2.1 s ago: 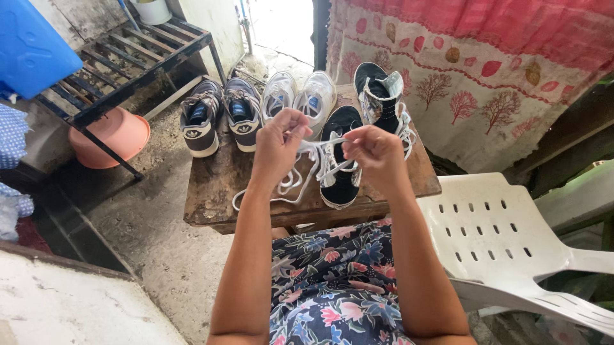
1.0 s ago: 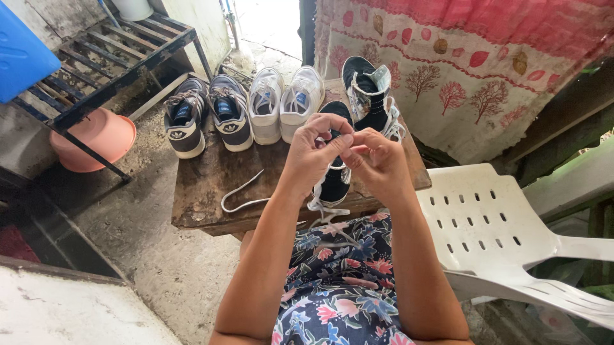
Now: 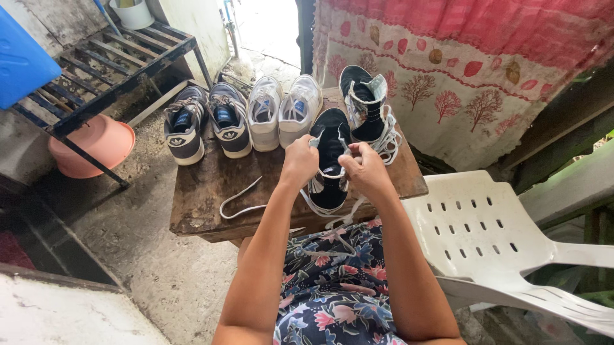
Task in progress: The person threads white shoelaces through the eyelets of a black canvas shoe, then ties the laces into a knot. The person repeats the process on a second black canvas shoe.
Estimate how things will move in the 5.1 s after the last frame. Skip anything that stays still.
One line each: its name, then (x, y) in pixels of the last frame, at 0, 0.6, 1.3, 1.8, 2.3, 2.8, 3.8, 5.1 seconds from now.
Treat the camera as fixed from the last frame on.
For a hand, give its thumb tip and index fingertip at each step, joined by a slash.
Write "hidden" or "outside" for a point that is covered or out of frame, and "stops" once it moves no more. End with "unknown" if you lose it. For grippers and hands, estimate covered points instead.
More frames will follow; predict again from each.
black canvas high-top shoe: (329, 161) (339, 125) (358, 124) (360, 122) (364, 113) (371, 95) (369, 89) (351, 84)
white shoelace: (331, 222) (323, 229) (338, 221) (338, 220) (350, 211) (369, 191) (369, 184) (335, 114)
left hand: (312, 145)/(315, 142) (319, 149)/(319, 128) (321, 162)/(325, 138) (325, 154)/(329, 130) (334, 148)/(338, 117) (333, 139)/(352, 125) (361, 105)/(365, 102) (328, 88)/(331, 78)
right hand: (343, 158)/(348, 148) (360, 166)/(363, 142) (377, 133)/(386, 126) (382, 121)/(369, 127) (382, 119)/(382, 118) (386, 104)/(387, 96) (374, 107)/(382, 93) (357, 105)/(363, 91)

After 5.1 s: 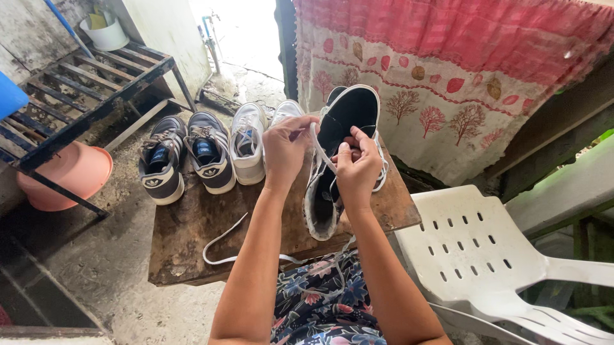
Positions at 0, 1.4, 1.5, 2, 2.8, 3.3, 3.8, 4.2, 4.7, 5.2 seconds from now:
black canvas high-top shoe: (336, 153) (338, 164) (339, 164) (341, 165) (334, 167) (334, 165) (336, 166) (344, 150) (338, 168) (326, 167)
white shoelace: (321, 153) (345, 173) (343, 171) (341, 162) (329, 162) (343, 185) (342, 172) (326, 211) (333, 199) (317, 191)
left hand: (314, 128)/(316, 117) (332, 127)/(328, 124) (332, 126)/(328, 124) (336, 129)/(335, 124) (320, 146)/(321, 136) (306, 156)/(311, 144) (319, 156)/(320, 142) (326, 160)/(325, 146) (321, 161)/(324, 149) (296, 157)/(299, 145)
right hand: (345, 143)/(350, 128) (341, 140)/(340, 135) (341, 140)/(340, 135) (341, 138)/(340, 135) (340, 143)/(342, 142) (366, 158)/(366, 158) (337, 178)/(346, 173) (330, 203)/(316, 186) (335, 152)/(343, 152) (400, 163)/(404, 174)

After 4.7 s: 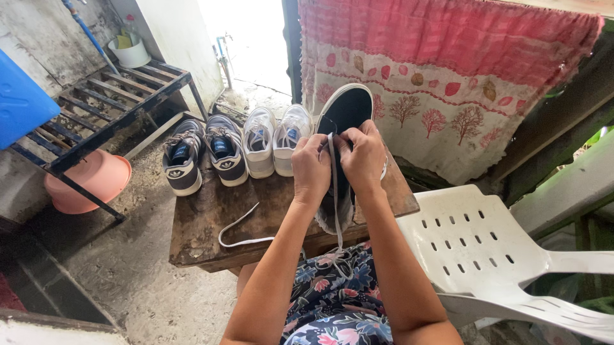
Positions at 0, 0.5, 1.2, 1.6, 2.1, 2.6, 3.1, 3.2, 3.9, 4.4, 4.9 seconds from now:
black canvas high-top shoe: (340, 153) (328, 153) (329, 155) (335, 159) (319, 157) (330, 157) (317, 156) (318, 156) (329, 152) (336, 157) (335, 160)
white shoelace: (335, 182) (321, 178) (331, 183) (327, 183) (319, 178) (325, 183) (318, 170) (318, 170) (326, 185) (316, 183) (263, 182)
left hand: (324, 148)/(326, 138) (302, 145)/(305, 135) (313, 151)/(316, 141) (313, 148)/(315, 142) (302, 152)/(303, 143) (309, 149)/(311, 143) (298, 151)/(299, 142) (300, 153)/(300, 144) (313, 157)/(310, 130) (294, 153)/(301, 160) (230, 191)/(218, 190)
right hand: (336, 139)/(344, 139) (396, 152)/(399, 161) (326, 143)/(331, 139) (359, 142)/(364, 147) (370, 146)/(371, 152) (340, 141)/(344, 142) (388, 166)/(389, 169) (369, 163)/(371, 161) (328, 145)/(335, 147) (337, 148)/(342, 153) (340, 148)/(341, 155)

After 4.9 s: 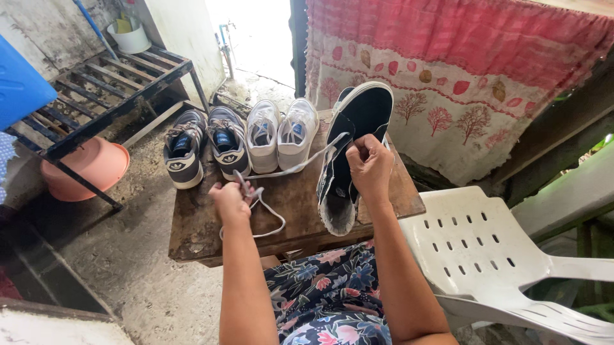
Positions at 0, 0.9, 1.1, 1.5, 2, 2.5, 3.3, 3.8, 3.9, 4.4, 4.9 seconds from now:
black canvas high-top shoe: (345, 156) (342, 153) (319, 153) (330, 146) (344, 144) (355, 147) (361, 144) (359, 150) (357, 150) (354, 145) (352, 149)
white shoelace: (269, 175) (270, 196) (347, 136) (287, 199) (292, 207) (300, 205) (303, 196) (305, 139) (290, 141) (274, 194) (283, 191)
left hand: (235, 183)/(222, 182) (322, 145)/(321, 140) (299, 146)/(296, 140) (317, 150)/(315, 145) (333, 151)/(328, 144) (348, 158)/(343, 140) (357, 143)/(352, 130) (295, 145)/(296, 147) (277, 151)/(279, 152) (349, 155)/(332, 129) (319, 152)/(330, 134)
right hand: (351, 144)/(353, 151) (353, 147)/(355, 149) (428, 138)/(423, 148) (328, 151)/(333, 136) (345, 144)/(348, 143) (352, 140)/(355, 147) (368, 129)/(364, 137) (368, 128)/(367, 137) (368, 128)/(366, 136) (354, 124)/(354, 133) (365, 132)/(363, 141)

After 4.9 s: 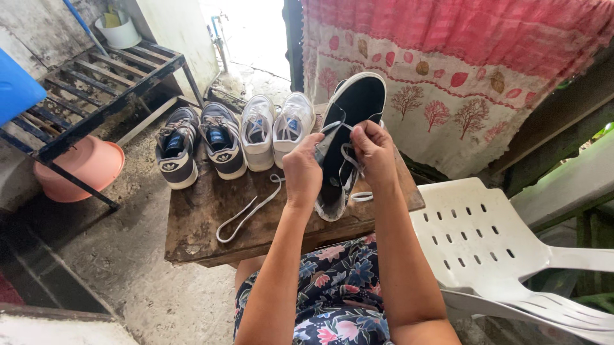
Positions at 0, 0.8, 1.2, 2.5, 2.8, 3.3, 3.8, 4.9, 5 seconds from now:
black canvas high-top shoe: (343, 146) (349, 147) (354, 157) (366, 144) (362, 149) (361, 150) (356, 152) (345, 153) (339, 162)
white shoelace: (273, 192) (361, 140) (359, 146) (362, 187) (353, 183) (352, 174) (355, 185) (318, 153) (319, 155)
left hand: (310, 149)/(320, 130) (316, 145)/(325, 135) (315, 155)/(324, 140) (355, 155)/(358, 151) (343, 144)/(348, 141) (347, 139)/(344, 136) (366, 163)/(356, 158) (283, 146)/(294, 153) (286, 157)/(304, 152)
right hand: (357, 127)/(355, 137) (362, 155)/(362, 161) (359, 159)/(361, 165) (368, 157)/(364, 162) (358, 176)/(360, 172) (352, 174)/(353, 171) (356, 167)/(357, 161) (339, 169)/(339, 179) (340, 168)/(339, 179)

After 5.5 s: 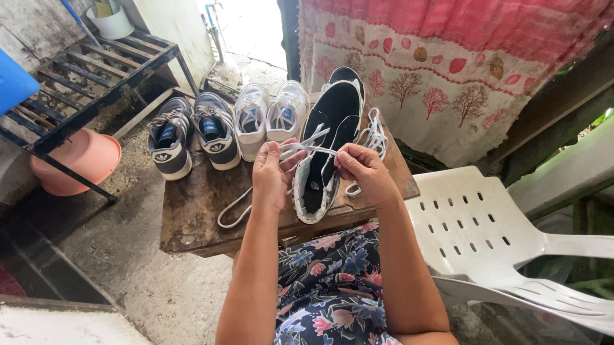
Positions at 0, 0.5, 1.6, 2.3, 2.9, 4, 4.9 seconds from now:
white shoelace: (309, 148) (333, 156) (347, 150) (307, 126) (307, 149) (337, 156) (342, 148)
left hand: (272, 143)/(284, 145) (330, 145)/(325, 147) (336, 139)/(337, 131) (233, 98)/(244, 100) (240, 117)/(235, 120) (341, 138)/(339, 126) (346, 132)/(339, 132)
right hand: (340, 153)/(340, 165) (341, 157)/(339, 167) (364, 150)/(358, 157) (386, 150)/(382, 162) (378, 154)/(375, 165) (340, 157)/(355, 140) (344, 148)/(356, 130)

